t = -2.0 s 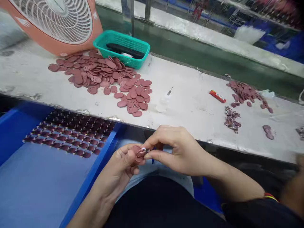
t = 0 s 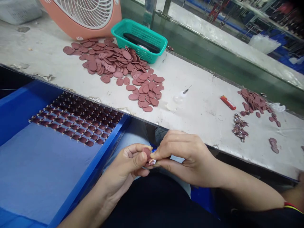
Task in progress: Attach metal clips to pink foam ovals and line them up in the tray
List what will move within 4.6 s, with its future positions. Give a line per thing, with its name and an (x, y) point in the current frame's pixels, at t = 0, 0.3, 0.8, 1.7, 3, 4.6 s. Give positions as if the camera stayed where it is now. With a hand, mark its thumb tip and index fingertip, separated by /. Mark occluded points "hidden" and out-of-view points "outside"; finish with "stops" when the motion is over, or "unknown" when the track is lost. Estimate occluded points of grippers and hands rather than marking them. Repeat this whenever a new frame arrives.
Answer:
pink foam oval: (146, 154) (145, 151) (143, 151) (96, 132) hidden hidden
metal clip with pink strap: (152, 162) (149, 153) (147, 153) (86, 137) hidden hidden
left hand: (151, 151)/(150, 152) (146, 146)/(149, 147) (144, 149)/(146, 150) (92, 136)/(90, 137) unknown
right hand: (155, 163)/(153, 163) (156, 166)/(148, 141) (151, 157)/(146, 154) (109, 160)/(104, 155) (205, 64)/(208, 62) (171, 107)/(181, 97)

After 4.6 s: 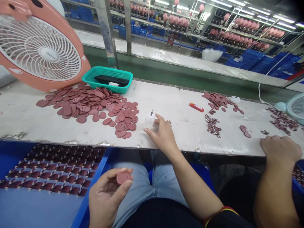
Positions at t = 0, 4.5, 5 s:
right hand: (147, 129)/(154, 117) (164, 80)/(166, 77) (168, 110)/(163, 107)

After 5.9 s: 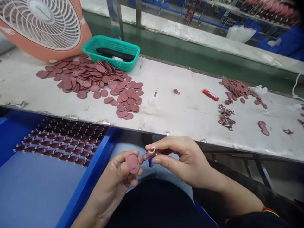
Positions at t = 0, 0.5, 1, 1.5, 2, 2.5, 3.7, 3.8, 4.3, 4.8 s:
pink foam oval: (133, 163) (130, 165) (130, 164) (130, 165) (127, 174) (127, 164) (128, 160) (128, 160) (119, 145) (91, 148)
metal clip with pink strap: (151, 151) (138, 160) (139, 161) (138, 173) (140, 192) (138, 172) (136, 164) (136, 163) (129, 150) (93, 157)
left hand: (132, 160)/(138, 155) (128, 163)/(137, 162) (127, 161)/(137, 161) (129, 165)/(136, 160) (127, 183)/(134, 170) (128, 164)/(135, 161) (128, 162)/(134, 156) (128, 162)/(133, 156) (111, 155)/(120, 149) (87, 156)/(90, 157)
right hand: (152, 160)/(146, 151) (139, 169)/(132, 164) (138, 169)/(132, 164) (141, 175)/(133, 169) (141, 185)/(128, 181) (136, 174)/(125, 171) (133, 168)/(131, 166) (133, 168)/(130, 166) (127, 154)/(122, 149) (95, 161)/(83, 157)

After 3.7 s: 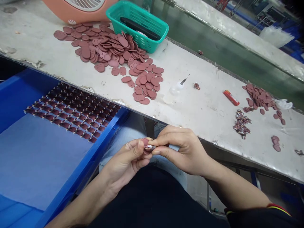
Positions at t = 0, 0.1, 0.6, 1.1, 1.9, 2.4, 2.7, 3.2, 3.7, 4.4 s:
pink foam oval: (145, 143) (145, 143) (137, 126) (105, 124) hidden hidden hidden hidden hidden hidden
metal clip with pink strap: (149, 148) (149, 148) (140, 132) (97, 132) hidden hidden hidden hidden hidden hidden
pink foam oval: hidden hidden hidden hidden hidden hidden hidden hidden (122, 104) (141, 154)
needle-tip glue bottle: (173, 93) (173, 93) (173, 93) (173, 93) (173, 93) (173, 93) (173, 93) (173, 93) (174, 86) (155, 140)
left hand: (147, 145)/(148, 141) (147, 144)/(148, 141) (129, 134)/(134, 131) (100, 131)/(102, 132) unknown
right hand: (151, 152)/(148, 149) (150, 152)/(148, 149) (144, 137)/(140, 130) (108, 137)/(98, 130) (146, 134)/(139, 129) (233, 55)/(239, 52) (222, 62)/(224, 63) (185, 97)/(184, 90) (168, 91)/(168, 89) (145, 157)/(148, 138)

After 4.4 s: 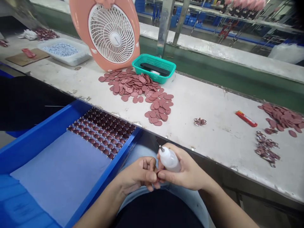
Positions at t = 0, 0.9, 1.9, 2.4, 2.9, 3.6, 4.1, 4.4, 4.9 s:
pink foam oval: (156, 172) (158, 163) (155, 164) (156, 165) (156, 165) hidden hidden hidden (154, 146)
metal clip with pink strap: hidden hidden (210, 77) (210, 77) (210, 77) (210, 77) (220, 82) (227, 85) (241, 91)
needle-tip glue bottle: (170, 160) (212, 186) (215, 189) (209, 185) (210, 181) (198, 121) (181, 115) stops
left hand: (158, 177)/(151, 173) (158, 166)/(159, 155) (155, 168)/(156, 156) (157, 168)/(157, 156) (158, 170)/(157, 157) unknown
right hand: (161, 175)/(163, 157) (199, 201)/(188, 166) (202, 202)/(187, 164) (203, 192)/(193, 167) (204, 188)/(195, 163) (194, 124)/(192, 112) (217, 83)/(217, 81) (220, 76)/(225, 75) (240, 94)/(237, 93)

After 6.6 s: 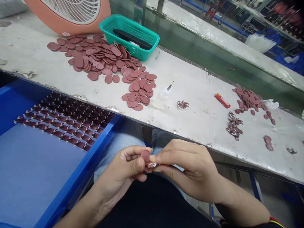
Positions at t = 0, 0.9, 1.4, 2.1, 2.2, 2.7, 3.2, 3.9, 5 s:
pink foam oval: (146, 156) (148, 158) (143, 154) (141, 150) (139, 146) (111, 129) (32, 123) outside outside
metal clip with pink strap: (152, 165) (150, 169) (144, 157) (139, 153) (137, 149) (92, 139) (48, 133) hidden outside
left hand: (148, 159)/(150, 153) (150, 158)/(150, 153) (143, 151)/(147, 151) (140, 150)/(144, 148) (134, 145)/(143, 141) (113, 139)/(107, 139) (62, 131)/(68, 134) (2, 130)/outside unknown
right hand: (157, 168)/(148, 166) (155, 169)/(150, 168) (149, 167)/(143, 153) (145, 157)/(141, 153) (144, 153)/(139, 149) (114, 143)/(108, 135) (107, 150)/(94, 148) (120, 140)/(110, 137) (161, 110)/(184, 93)

